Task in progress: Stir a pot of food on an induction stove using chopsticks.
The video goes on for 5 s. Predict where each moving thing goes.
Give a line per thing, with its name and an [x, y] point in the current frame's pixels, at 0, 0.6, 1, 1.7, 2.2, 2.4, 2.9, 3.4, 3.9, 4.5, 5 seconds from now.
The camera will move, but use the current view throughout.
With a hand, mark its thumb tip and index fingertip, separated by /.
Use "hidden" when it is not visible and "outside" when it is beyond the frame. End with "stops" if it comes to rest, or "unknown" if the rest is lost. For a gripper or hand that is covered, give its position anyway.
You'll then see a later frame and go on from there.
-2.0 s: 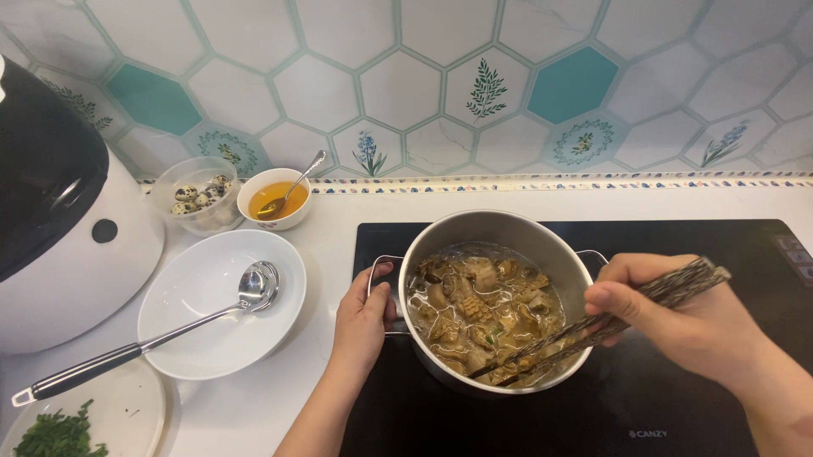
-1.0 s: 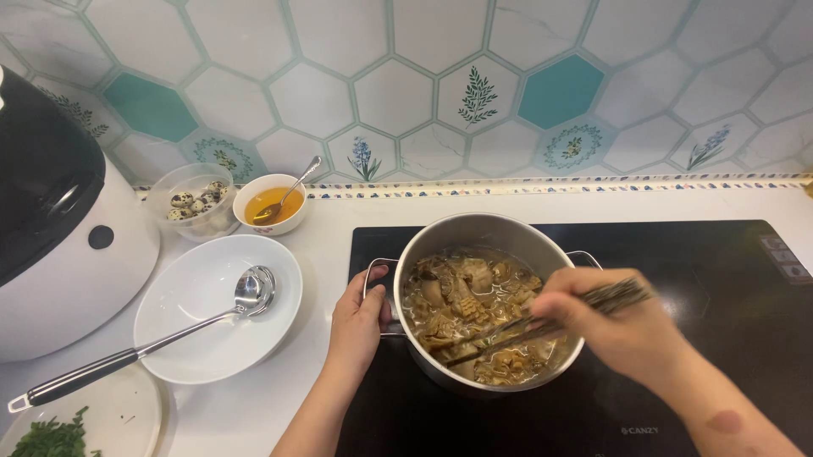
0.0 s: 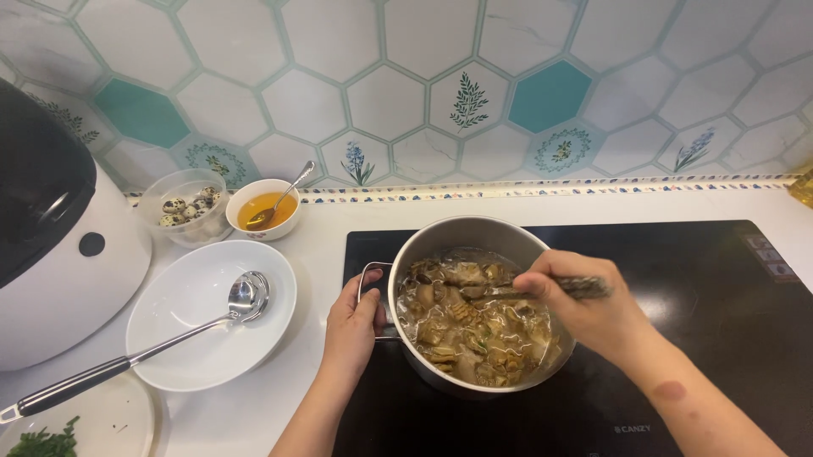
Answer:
pair of dark patterned chopsticks: [533, 289] [552, 265] [522, 269] [529, 270] [546, 264] [576, 249] [586, 260] [603, 269] [574, 313] [594, 285] [576, 278]
right hand: [522, 283]/[524, 287] [551, 251]/[547, 262] [525, 260]/[518, 265] [510, 273]/[511, 269] [533, 255]/[537, 261] [579, 230]/[568, 237] [583, 224]/[574, 242] [595, 215]/[596, 252] [564, 269]/[574, 284] [579, 245]/[587, 272] [574, 246]/[567, 264]

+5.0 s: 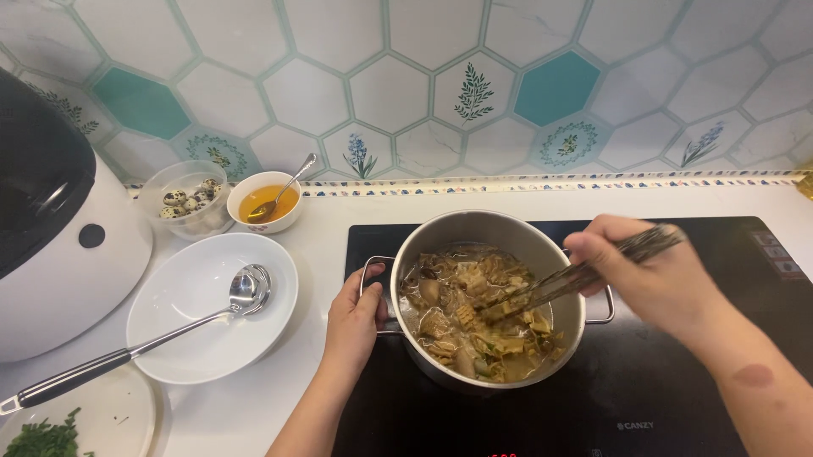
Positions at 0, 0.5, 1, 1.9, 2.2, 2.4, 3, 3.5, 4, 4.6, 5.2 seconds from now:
pair of dark patterned chopsticks: [582, 274] [585, 288] [587, 277] [588, 251] [538, 268] [584, 244] [579, 256] [564, 254] [574, 269] [569, 283] [576, 308]
right hand: [580, 241]/[572, 259] [575, 256]/[568, 275] [571, 250]/[572, 268] [583, 235]/[577, 242] [523, 271]/[520, 268] [571, 222]/[567, 231] [560, 235]/[568, 240] [544, 247]/[551, 247] [549, 226]/[561, 260] [540, 234]/[553, 269] [549, 291]/[558, 299]

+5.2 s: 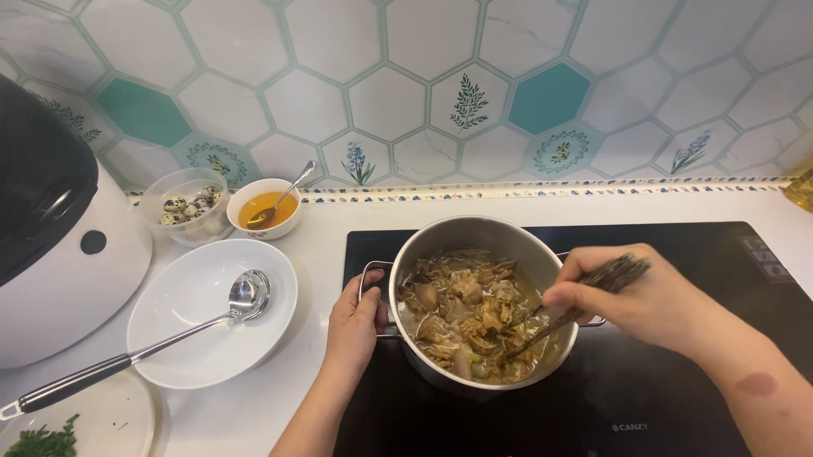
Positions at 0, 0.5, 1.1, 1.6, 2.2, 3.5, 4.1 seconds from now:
pair of dark patterned chopsticks: [573, 308] [587, 303] [618, 266] [582, 275] [594, 275] [555, 290] [514, 283]
right hand: [547, 292]/[555, 300] [569, 279]/[576, 280] [611, 220]/[623, 242] [580, 240]/[578, 258] [589, 242]/[589, 259] [553, 273]/[546, 284] [510, 273]/[508, 280]

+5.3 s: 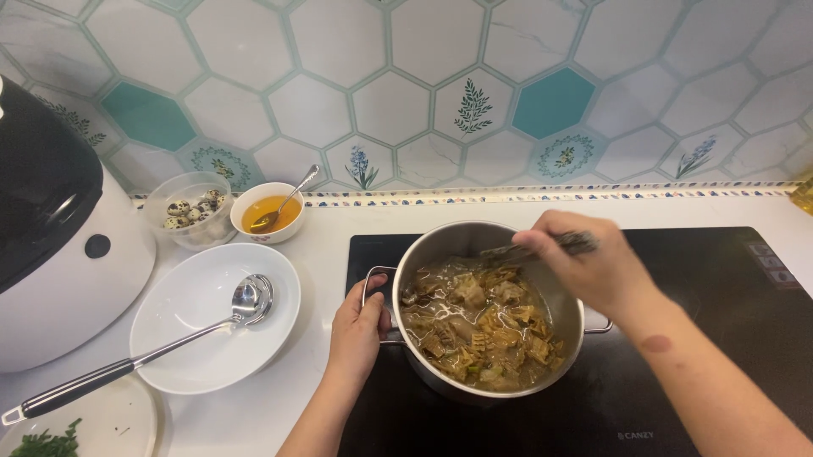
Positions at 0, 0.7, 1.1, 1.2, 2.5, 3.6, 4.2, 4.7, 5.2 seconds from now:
pair of dark patterned chopsticks: [537, 249] [535, 259] [558, 260] [559, 259] [600, 274] [576, 287] [590, 278] [541, 306] [529, 296]
right hand: [522, 241]/[527, 245] [521, 254]/[530, 256] [541, 237]/[557, 251] [542, 238]/[549, 250] [590, 251]/[593, 263] [573, 252]/[575, 277] [583, 245]/[579, 271] [524, 285]/[525, 302] [525, 273]/[523, 285]

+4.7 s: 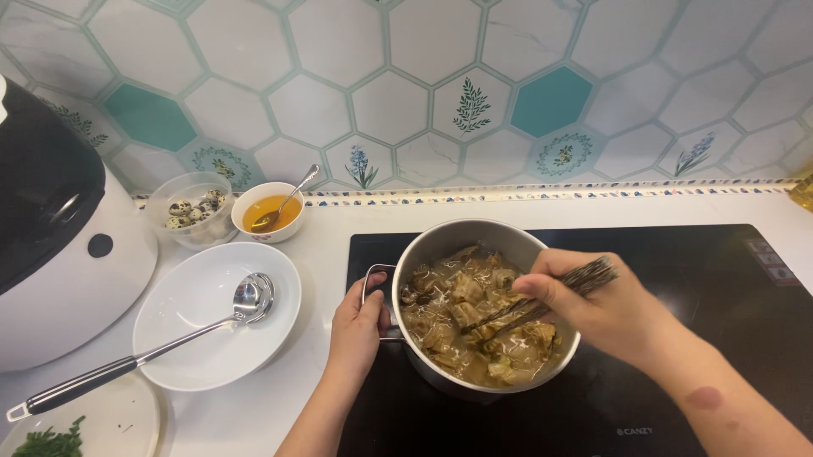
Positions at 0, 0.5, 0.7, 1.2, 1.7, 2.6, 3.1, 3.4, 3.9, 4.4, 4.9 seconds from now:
pair of dark patterned chopsticks: [540, 302] [528, 293] [513, 311] [497, 270] [529, 243] [562, 238] [581, 241] [561, 268] [562, 282] [588, 295] [603, 271]
right hand: [523, 281]/[524, 299] [524, 269]/[522, 282] [499, 294]/[500, 307] [488, 261]/[487, 267] [516, 233]/[520, 240] [550, 217]/[546, 227] [572, 214]/[566, 228] [542, 234]/[549, 256] [536, 241]/[547, 269] [593, 240]/[602, 254] [580, 237]/[594, 260]

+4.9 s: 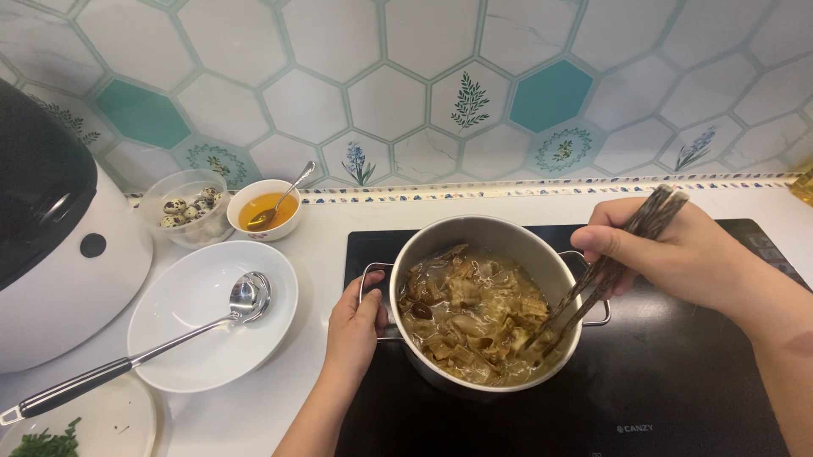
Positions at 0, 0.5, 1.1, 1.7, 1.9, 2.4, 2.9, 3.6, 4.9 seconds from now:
pair of dark patterned chopsticks: [605, 270] [595, 276] [579, 287] [587, 274] [585, 259] [597, 243] [579, 233] [536, 236] [487, 315]
right hand: [581, 236]/[595, 259] [566, 252]/[573, 271] [566, 250]/[567, 280] [575, 245]/[571, 264] [568, 234]/[567, 250] [570, 218]/[578, 240] [565, 214]/[561, 226] [518, 230]/[518, 234] [474, 312]/[474, 311]

